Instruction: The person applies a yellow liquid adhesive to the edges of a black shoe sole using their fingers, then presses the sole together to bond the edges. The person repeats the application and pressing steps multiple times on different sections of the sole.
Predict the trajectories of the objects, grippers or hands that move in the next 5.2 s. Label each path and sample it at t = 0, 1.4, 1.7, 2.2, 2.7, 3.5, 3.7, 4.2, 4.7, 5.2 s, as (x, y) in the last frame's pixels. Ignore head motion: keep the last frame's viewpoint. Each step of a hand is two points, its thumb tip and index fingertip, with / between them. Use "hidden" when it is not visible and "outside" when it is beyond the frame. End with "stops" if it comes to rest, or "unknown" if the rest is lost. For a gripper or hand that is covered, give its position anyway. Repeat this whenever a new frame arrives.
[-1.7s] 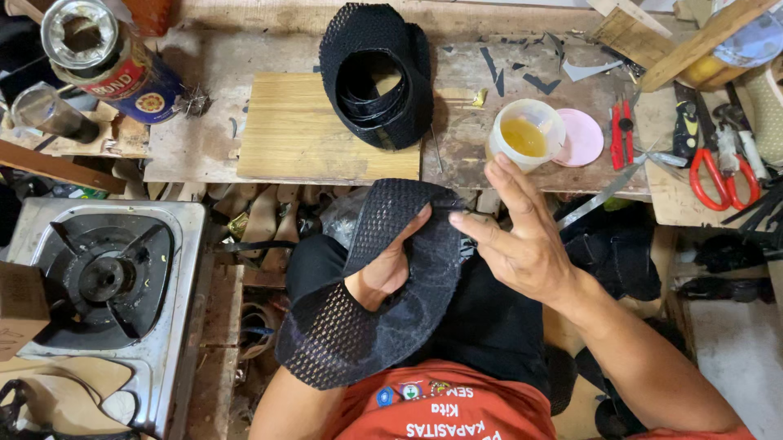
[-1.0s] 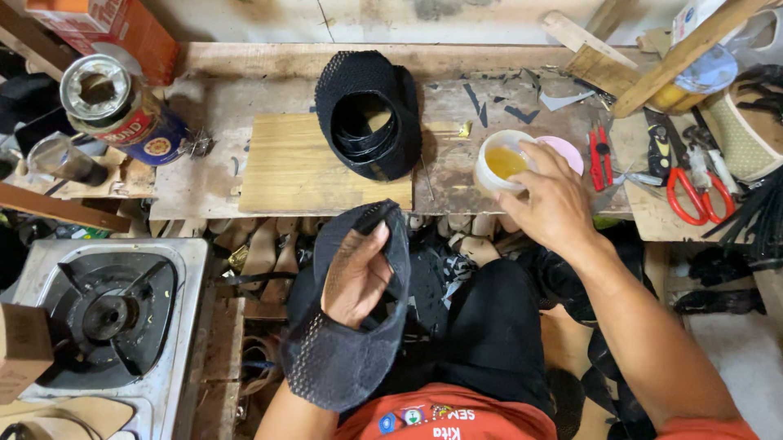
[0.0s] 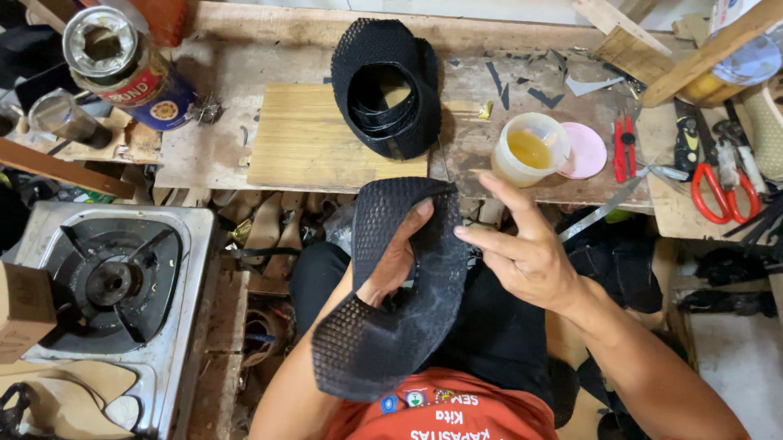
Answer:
black mesh shoe upper: (398, 287) (402, 285) (419, 292) (408, 291) (402, 300) (402, 298) (404, 306) (393, 305) (388, 293) (396, 273)
left hand: (428, 208)/(443, 198) (398, 208)/(409, 200) (426, 222)/(438, 218) (424, 220)/(423, 219) (424, 234)/(439, 230) (412, 236)/(433, 232) (424, 248)/(445, 241) (409, 249)/(427, 239) (406, 236)/(411, 261) (408, 221)/(425, 230)
right hand: (487, 241)/(461, 229) (484, 247)/(479, 218) (481, 237)/(461, 222) (482, 251)/(461, 246) (462, 252)/(462, 208) (473, 261)/(463, 238) (472, 255)/(451, 237) (473, 260)/(449, 256) (474, 211)/(476, 179) (507, 155)/(522, 149)

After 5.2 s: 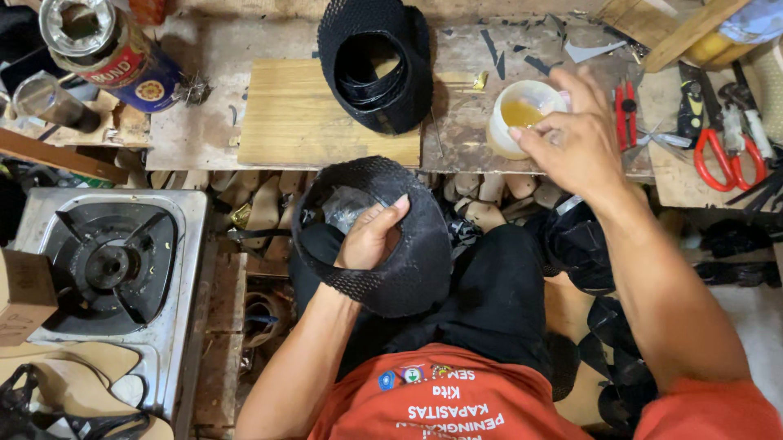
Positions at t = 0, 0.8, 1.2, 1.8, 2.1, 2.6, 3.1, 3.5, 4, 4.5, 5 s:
black mesh shoe upper: (391, 251) (395, 264) (398, 257) (392, 271) (401, 275) (385, 264) (385, 276) (377, 275) (402, 280) (394, 291) (395, 291)
left hand: (403, 197)/(420, 206) (410, 213)/(415, 228) (420, 220)/(437, 229) (399, 224)/(416, 230) (410, 232)/(408, 256) (394, 208)/(413, 215) (404, 236)/(422, 250) (396, 238)/(413, 248) (425, 248)/(445, 252) (414, 240)/(437, 238) (421, 254)/(431, 239)
right hand: (503, 126)/(518, 120) (475, 215)/(449, 205) (459, 236)/(455, 196) (477, 231)/(468, 208) (472, 234)/(443, 222) (474, 254)/(458, 234) (490, 146)/(505, 105) (516, 145)/(533, 139) (486, 235)/(457, 224) (471, 239)/(455, 212) (516, 155)/(534, 133)

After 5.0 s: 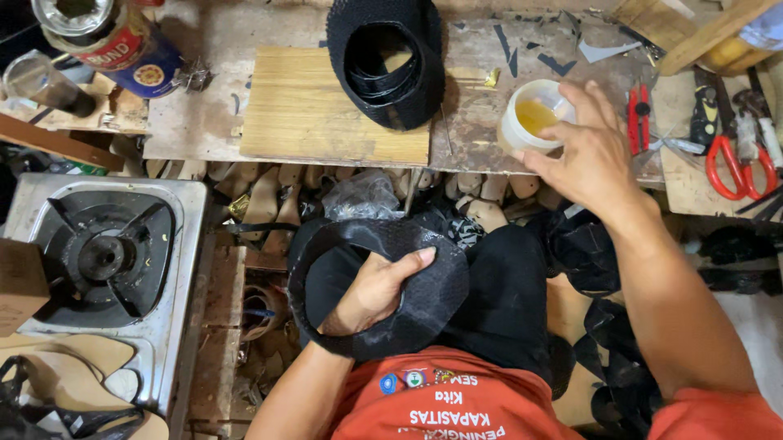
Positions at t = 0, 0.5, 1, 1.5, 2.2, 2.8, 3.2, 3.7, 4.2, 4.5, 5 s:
black mesh shoe upper: (398, 291) (395, 291) (397, 301) (403, 295) (407, 293) (410, 307) (399, 297) (392, 277) (398, 285) (400, 289) (405, 268)
left hand: (426, 253)/(435, 238) (424, 248)/(438, 234) (432, 255)/(443, 241) (420, 242)/(436, 247) (410, 248)/(423, 230) (419, 265)/(439, 247) (404, 242)/(420, 226) (392, 228)/(406, 216) (403, 238)/(419, 218) (401, 231)/(429, 221) (402, 230)/(412, 225)
right hand: (524, 156)/(544, 133) (480, 241)/(453, 224) (479, 233)/(449, 224) (498, 166)/(511, 141) (493, 216)/(492, 198) (474, 222)/(448, 212) (487, 221)/(457, 205) (531, 151)/(542, 134) (468, 217)/(442, 196) (455, 233)/(449, 195) (505, 143)/(531, 103)

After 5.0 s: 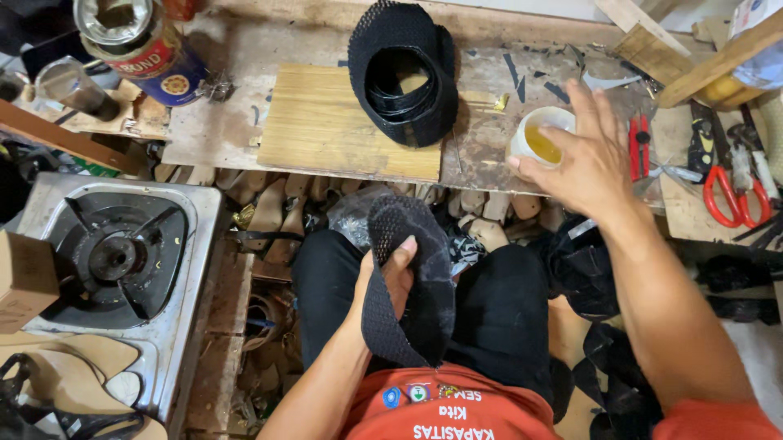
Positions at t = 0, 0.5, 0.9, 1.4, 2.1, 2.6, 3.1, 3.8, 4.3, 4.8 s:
black mesh shoe upper: (411, 281) (414, 284) (422, 300) (417, 285) (403, 286) (423, 296) (410, 286) (401, 273) (411, 287) (399, 272)
left hand: (410, 244)/(420, 239) (413, 246)/(423, 231) (425, 263)/(440, 249) (419, 245)/(429, 235) (413, 249)/(424, 244) (436, 257)/(447, 243) (419, 246)/(428, 231) (420, 248)/(413, 280) (434, 257)/(441, 278) (410, 238)/(422, 253)
right hand: (513, 164)/(538, 127) (488, 241)/(486, 210) (477, 247)/(456, 229) (471, 262)/(465, 238) (535, 160)/(552, 152) (481, 258)/(464, 240) (486, 266)/(464, 259) (540, 166)/(554, 164) (477, 251)/(448, 237) (466, 271)/(452, 249)

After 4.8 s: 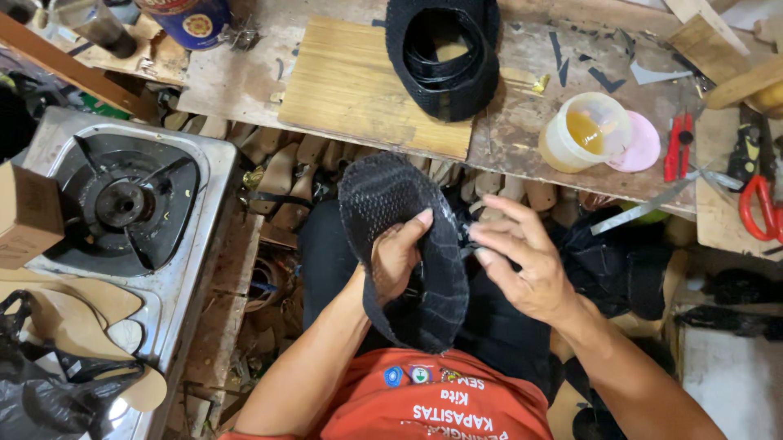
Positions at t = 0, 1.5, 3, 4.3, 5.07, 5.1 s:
black mesh shoe upper: (410, 251) (407, 252) (389, 226) (346, 262) (378, 276) (378, 278)
left hand: (426, 217)/(436, 234) (444, 226)/(461, 222) (434, 218)/(445, 221) (412, 223)/(424, 222) (447, 225)/(460, 220) (448, 225)/(462, 220)
right hand: (481, 256)/(471, 232) (499, 252)/(477, 236) (475, 266)/(465, 238) (525, 203)/(539, 176) (481, 249)/(466, 226) (480, 250)/(463, 226)

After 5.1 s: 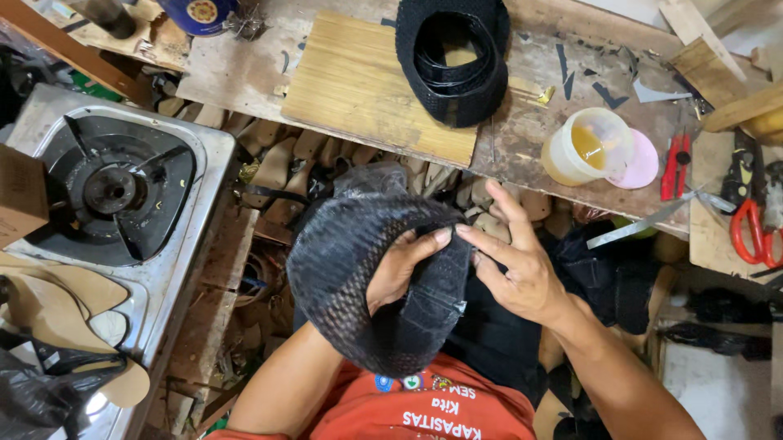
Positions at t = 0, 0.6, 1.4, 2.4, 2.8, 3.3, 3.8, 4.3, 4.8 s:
black mesh shoe upper: (373, 281) (406, 287) (393, 278) (357, 259) (391, 290) (343, 248) (380, 286) (568, 345) outside
left hand: (447, 231)/(461, 226) (438, 231)/(452, 213) (422, 227)/(433, 208) (426, 229)/(444, 224) (428, 224)/(448, 209) (400, 212)/(411, 203) (461, 273)/(466, 251) (444, 268)/(451, 258) (439, 259)/(447, 250)
right hand: (477, 258)/(462, 233) (468, 273)/(471, 225) (467, 276)/(449, 272) (474, 276)/(453, 273) (472, 278)/(448, 266) (469, 292)/(475, 261) (451, 297)/(493, 252) (584, 403)/(630, 404) outside

